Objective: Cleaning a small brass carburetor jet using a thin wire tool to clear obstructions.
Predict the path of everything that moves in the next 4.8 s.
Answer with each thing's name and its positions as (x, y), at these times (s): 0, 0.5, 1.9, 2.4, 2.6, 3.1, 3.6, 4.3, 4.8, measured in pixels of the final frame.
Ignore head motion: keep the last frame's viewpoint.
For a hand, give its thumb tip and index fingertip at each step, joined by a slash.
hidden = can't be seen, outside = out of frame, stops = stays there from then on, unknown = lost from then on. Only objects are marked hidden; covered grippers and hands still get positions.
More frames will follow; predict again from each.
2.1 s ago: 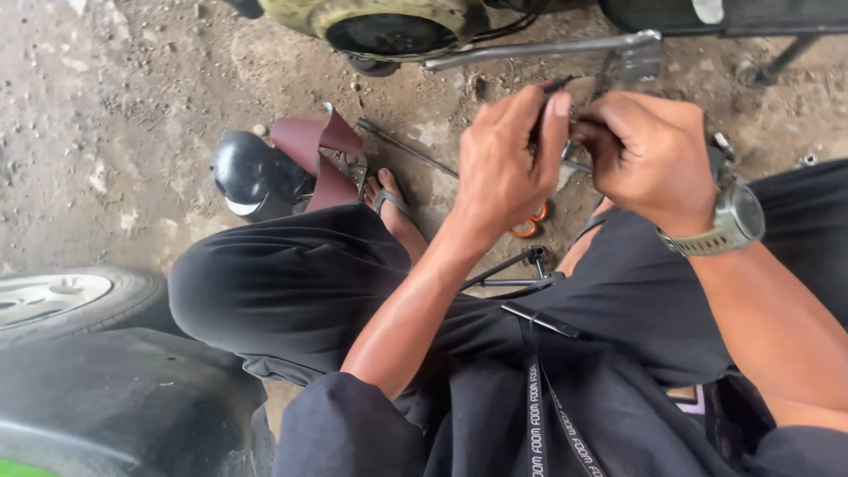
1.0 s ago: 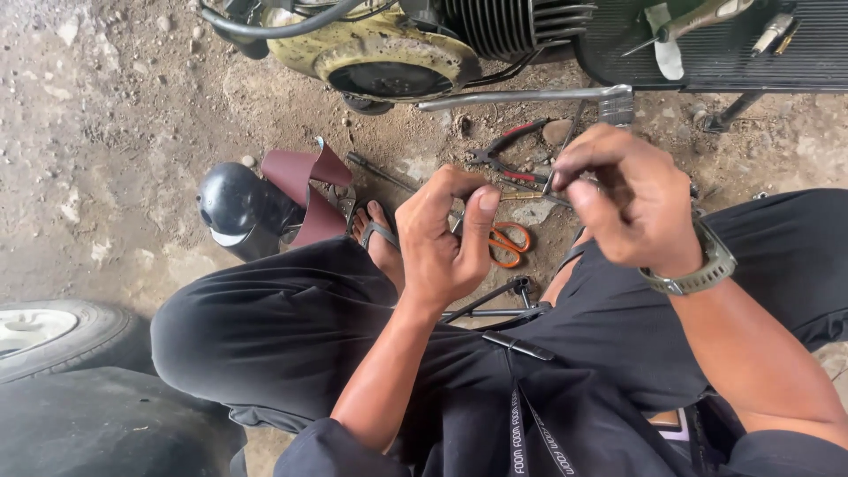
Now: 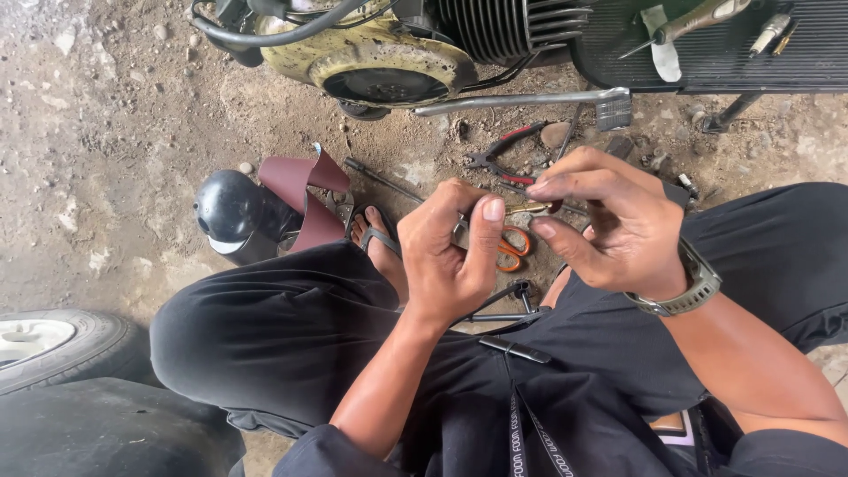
small brass carburetor jet: (526, 208) (523, 210) (524, 192) (508, 204) (515, 184) (528, 188) (535, 176) (623, 156) (661, 147)
left hand: (492, 202)/(494, 214) (458, 173)/(470, 214) (525, 198)/(516, 204) (482, 158)/(489, 197) (488, 168)/(502, 153) (516, 180)/(519, 188) (534, 185)/(534, 145) (593, 162)/(592, 150) (647, 153)/(642, 142)
right hand: (537, 222)/(540, 191) (548, 212)/(549, 199) (542, 179)/(537, 211) (526, 197)/(525, 199) (540, 172)/(538, 188) (546, 175)/(536, 204) (561, 166)/(572, 195) unknown

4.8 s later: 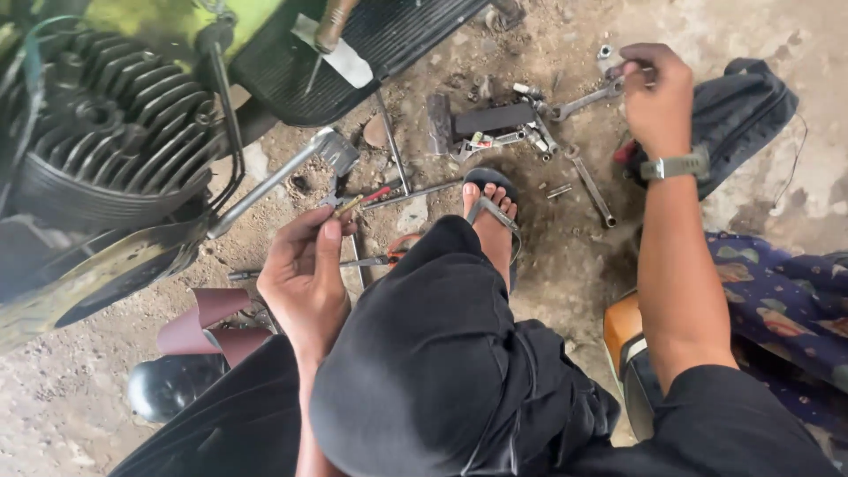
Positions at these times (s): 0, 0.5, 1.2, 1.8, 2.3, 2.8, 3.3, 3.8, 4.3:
small brass carburetor jet: (348, 204) (382, 173) (387, 171) (405, 169) (393, 172) (396, 177) (399, 178) (406, 180) (480, 156)
white ceramic spark plug: hidden hidden hidden hidden (538, 74) (566, 103) (576, 116) (581, 124) (558, 148)
black-handled hammer: (470, 122) (470, 122) (470, 122) (466, 109) (462, 103) stops
left hand: (332, 226)/(328, 212) (370, 188)/(363, 178) (377, 186)/(371, 177) (391, 182)/(386, 175) (381, 186)/(376, 179) (384, 193)/(378, 183) (385, 192)/(381, 185) (388, 195)/(394, 186) (501, 177)/(492, 135)
right hand: (632, 66)/(619, 56) (531, 85)/(537, 82) (529, 72)/(542, 82) (536, 57)/(528, 51) (553, 58)/(547, 65) (588, 103)/(580, 92) (605, 109)/(591, 98) (612, 117)/(598, 102) (585, 146)/(579, 130)

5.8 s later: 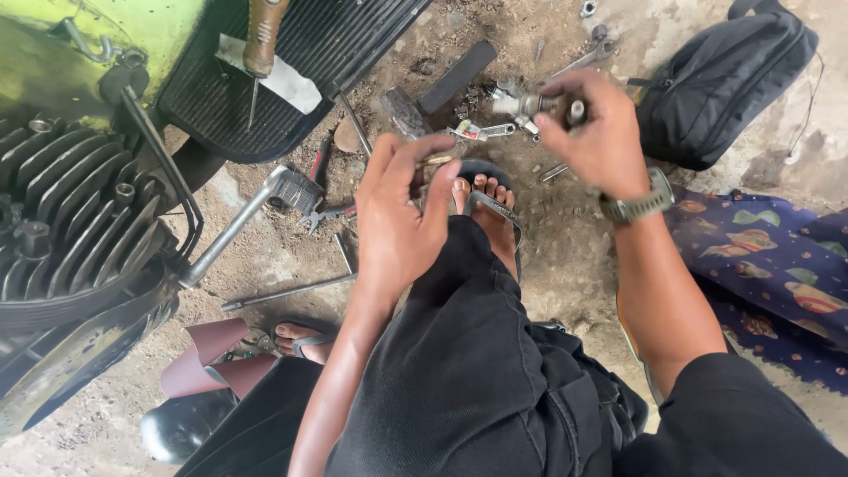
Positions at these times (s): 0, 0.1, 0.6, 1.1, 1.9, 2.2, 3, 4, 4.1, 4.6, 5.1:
small brass carburetor jet: (439, 160) (458, 158) (470, 192) (442, 162) hidden hidden hidden hidden hidden hidden hidden
white ceramic spark plug: (575, 111) (577, 140) (590, 171) (665, 90) (614, 114) (554, 153) (522, 159) (515, 141) stops
white ceramic spark plug: (521, 106) (513, 139) (516, 172) (603, 64) (584, 77) stops
black zippered pouch: (726, 87) (726, 87) (726, 87) (726, 87) (726, 87) (726, 87) (726, 87) (726, 87) (726, 87) (790, 82) (764, 88)
left hand: (451, 166)/(451, 143) (473, 166)/(469, 135) (499, 192)/(493, 168) (456, 174)/(447, 130) (425, 171)/(428, 161) (507, 185)/(496, 144) (510, 183)/(497, 138) (435, 165)/(441, 153) (435, 166)/(441, 153) (449, 163)/(454, 151) (465, 156)/(469, 146)
right hand: (541, 112)/(546, 97) (537, 142)/(542, 121) (536, 179)/(547, 151) (621, 77)/(630, 58) (619, 92)/(607, 85) (568, 142)/(557, 131) (540, 161)/(541, 150) (515, 150)/(520, 147) (517, 149)/(521, 147) (664, 105)/(669, 74) (678, 90)/(701, 102)

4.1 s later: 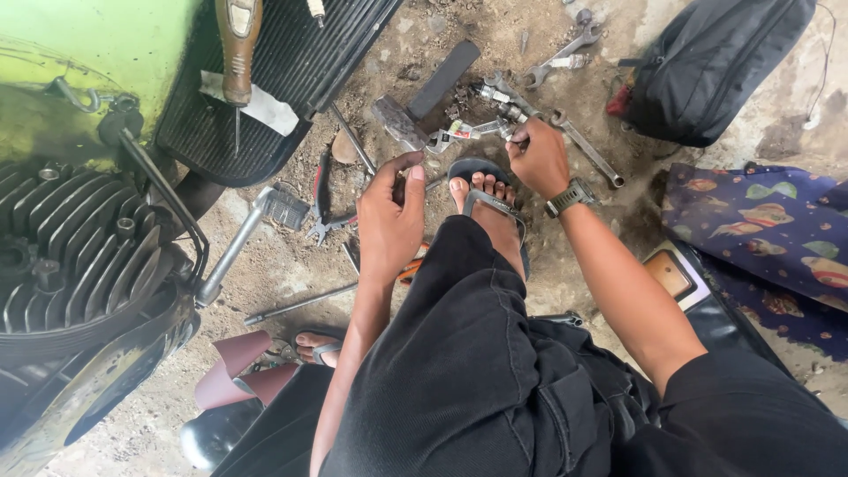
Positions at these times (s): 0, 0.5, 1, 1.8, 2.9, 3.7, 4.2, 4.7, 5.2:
black zippered pouch: (718, 69) (770, 45) (752, 52) (693, 88) (700, 81) (693, 86) stops
left hand: (416, 170)/(424, 157) (431, 166)/(437, 153) (445, 157)/(450, 146) (433, 172)/(441, 158) (418, 184)/(428, 167) (412, 192)/(420, 171) stops
right hand: (513, 142)/(517, 140) (660, 81)/(661, 49) (675, 63)/(701, 73) (680, 49)/(669, 46) (638, 102)/(671, 51) (633, 108)/(658, 41) (630, 89)/(666, 62) (642, 69)/(663, 43) (644, 74)/(688, 41)

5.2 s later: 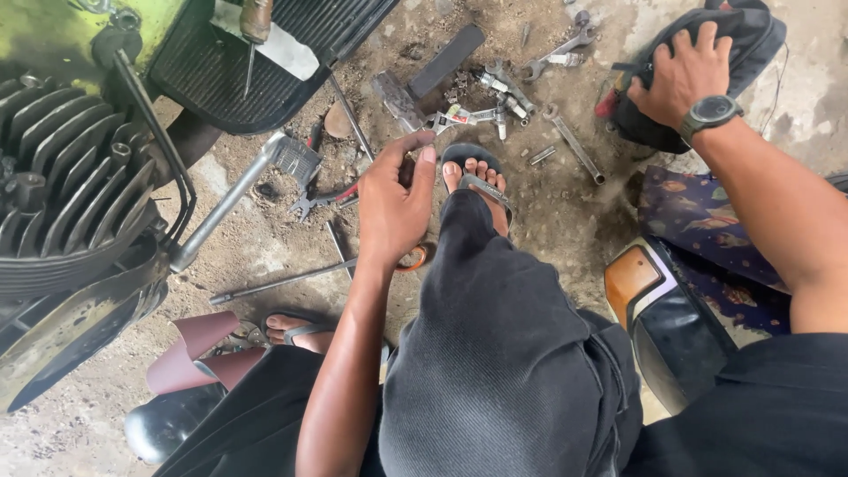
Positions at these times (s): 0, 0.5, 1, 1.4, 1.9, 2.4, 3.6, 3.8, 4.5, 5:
left hand: (427, 150)/(432, 135) (425, 154)/(431, 139) (424, 153)/(430, 139) (418, 151)/(426, 136) (417, 151)/(425, 135) (421, 147)/(428, 133) (431, 129)/(440, 119) (442, 121)/(450, 112) (437, 115)/(445, 107) (431, 116)/(440, 107)
right hand: (628, 79)/(667, 53) (638, 59)/(667, 64) (667, 53)/(680, 30) (656, 41)/(683, 24) (644, 68)/(665, 44) (645, 74)/(684, 57) (635, 86)/(673, 63) (633, 90)/(670, 66) (646, 90)/(668, 59) (646, 86)/(658, 52)

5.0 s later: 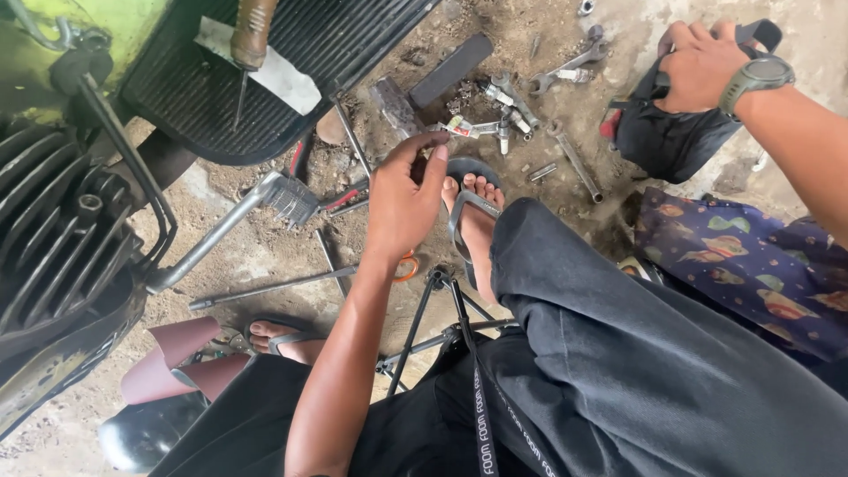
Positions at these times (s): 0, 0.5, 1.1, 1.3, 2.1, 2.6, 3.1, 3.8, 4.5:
left hand: (439, 153)/(448, 139) (434, 151)/(442, 135) (418, 150)/(427, 134) (416, 147)/(425, 131) (402, 153)/(421, 134) (395, 152)/(411, 135) (387, 152)/(403, 131) (387, 154)/(399, 133) (384, 163)/(394, 135)
right hand: (651, 108)/(666, 73) (647, 101)/(652, 71) (644, 103)/(660, 80) (642, 105)/(665, 86) (650, 94)/(672, 78) (655, 93)/(683, 86) (692, 83)/(687, 71) (684, 82)/(671, 68) (690, 85)/(673, 54)

